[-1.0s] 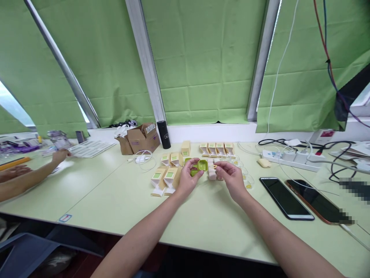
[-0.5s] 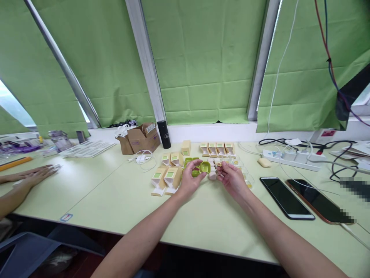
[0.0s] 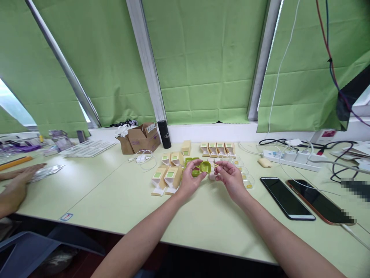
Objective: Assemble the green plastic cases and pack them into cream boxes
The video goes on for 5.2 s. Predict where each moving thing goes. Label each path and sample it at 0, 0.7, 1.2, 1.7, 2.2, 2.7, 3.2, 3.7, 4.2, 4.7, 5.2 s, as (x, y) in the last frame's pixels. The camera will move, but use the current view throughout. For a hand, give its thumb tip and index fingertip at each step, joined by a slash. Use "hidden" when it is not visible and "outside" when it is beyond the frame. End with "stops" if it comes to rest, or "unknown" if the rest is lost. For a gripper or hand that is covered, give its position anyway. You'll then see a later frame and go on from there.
green plastic case: (205, 167) (208, 170) (208, 171) (208, 173) (208, 174) (209, 173) stops
left hand: (207, 172)/(202, 162) (209, 176)/(206, 165) (211, 178)/(208, 167) (211, 179)/(209, 168) (212, 180)/(210, 168) (209, 177)/(208, 166) (211, 177)/(208, 166) (205, 171)/(206, 169) stops
right hand: (216, 167)/(217, 164) (214, 171)/(212, 168) (215, 172)/(210, 172) (214, 173)/(210, 174) (213, 173)/(209, 176) (214, 175)/(208, 170) (214, 177)/(209, 163) (216, 175)/(211, 164) (213, 177)/(209, 166) stops

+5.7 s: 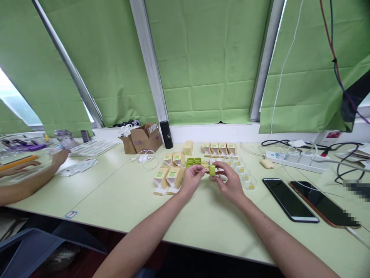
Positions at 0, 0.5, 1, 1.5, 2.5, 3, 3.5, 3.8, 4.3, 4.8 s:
left hand: (208, 170)/(205, 170) (204, 166)/(202, 168) (212, 176)/(210, 163) (211, 176)/(210, 164) (211, 176)/(210, 164) (210, 175)/(210, 164) (210, 175)/(209, 163) (207, 172)/(208, 163) (209, 174)/(208, 164) (212, 179)/(215, 166)
right hand: (215, 175)/(212, 165) (216, 174)/(213, 163) (216, 175)/(211, 163) (214, 176)/(209, 170) (214, 176)/(208, 172) (215, 176)/(207, 172) (214, 175)/(209, 171) (217, 169)/(215, 170) (219, 164)/(216, 173) (218, 164)/(217, 175)

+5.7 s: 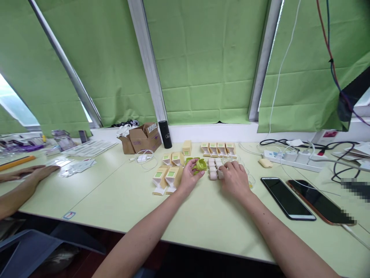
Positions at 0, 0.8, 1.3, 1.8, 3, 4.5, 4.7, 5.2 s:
green plastic case: (201, 164) (200, 165) (200, 164) (201, 166) (201, 166) (208, 171) stops
white cube insert: (220, 175) (219, 170) (218, 164) (216, 166) (215, 166) (212, 172) (212, 171) (214, 169)
left hand: (206, 171)/(199, 161) (206, 172)/(198, 161) (205, 172)/(197, 161) (205, 173)/(199, 161) (204, 174)/(199, 162) (208, 178)/(209, 165) stops
right hand: (225, 178)/(221, 171) (223, 173)/(221, 169) (221, 164)/(220, 164) (219, 166)/(217, 164) (215, 170)/(214, 162) (212, 168)/(211, 174) (213, 168)/(211, 174) (212, 167)/(210, 165)

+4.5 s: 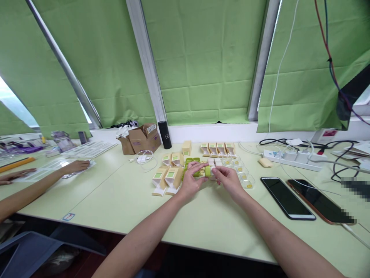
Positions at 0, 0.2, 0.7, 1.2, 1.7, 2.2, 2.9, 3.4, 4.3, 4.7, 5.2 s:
left hand: (207, 178)/(209, 165) (209, 178)/(209, 165) (210, 177)/(210, 163) (211, 176)/(210, 162) (206, 169)/(205, 159) (210, 172)/(210, 163) (210, 171)/(208, 165) (212, 173)/(207, 165) stops
right hand: (212, 168)/(211, 174) (212, 168)/(211, 174) (212, 167)/(210, 166) (212, 167)/(215, 168) (208, 173)/(212, 170) (210, 176)/(207, 168) stops

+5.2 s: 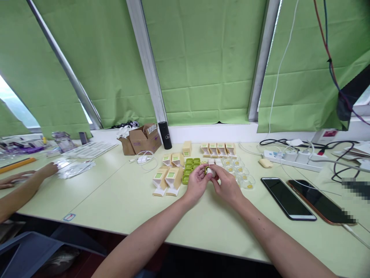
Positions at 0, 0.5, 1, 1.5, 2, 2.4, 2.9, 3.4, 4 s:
green plastic case: (207, 169) (209, 166) (212, 166) (213, 169) (212, 170) (209, 168) (203, 164) (199, 161) (199, 161)
white cube insert: (210, 171) (211, 170) hidden hidden hidden (213, 171) (206, 168) (202, 164) (202, 164)
clear plastic cover with yellow sticker: hidden hidden hidden hidden hidden hidden hidden (234, 178) (214, 186)
left hand: (214, 173)/(209, 165) (213, 173)/(208, 163) (203, 167)/(202, 169) (209, 176)/(209, 163) (211, 176)/(210, 163) (212, 172)/(210, 169) (203, 166)/(204, 170) (199, 162)/(201, 165) (198, 162)/(200, 165)
right hand: (213, 176)/(207, 168) (213, 175)/(211, 164) (215, 167)/(217, 162) (217, 163)/(215, 167) (218, 164)/(215, 176) (218, 164)/(216, 176) (213, 179)/(216, 186) (237, 179)/(235, 178) (222, 190)/(220, 193)

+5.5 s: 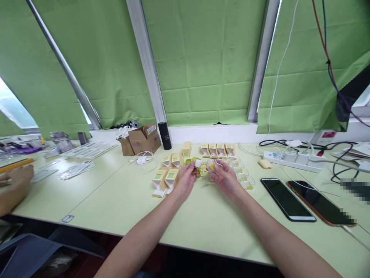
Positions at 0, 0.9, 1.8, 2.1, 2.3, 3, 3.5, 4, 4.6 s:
green plastic case: (195, 161) (197, 162) (202, 165) (202, 166) (203, 167) (203, 167) (205, 167) (207, 168) (210, 165)
clear plastic cover with yellow sticker: (212, 166) (206, 172) (206, 174) (205, 175) (204, 175) (205, 175) (206, 174) (207, 175) (212, 170)
left hand: (194, 162)/(196, 165) (197, 163)/(198, 166) (204, 168)/(203, 163) (204, 169)/(203, 163) (205, 170)/(203, 163) (205, 170)/(203, 163) (205, 170)/(202, 162) (208, 173)/(205, 164) (207, 172)/(203, 162)
right hand: (214, 166)/(215, 161) (208, 170)/(210, 166) (208, 172)/(210, 167) (206, 174)/(209, 166) (204, 176)/(208, 165) (204, 176)/(208, 165) (205, 174)/(209, 164) (207, 171)/(209, 164) (216, 166)/(214, 163)

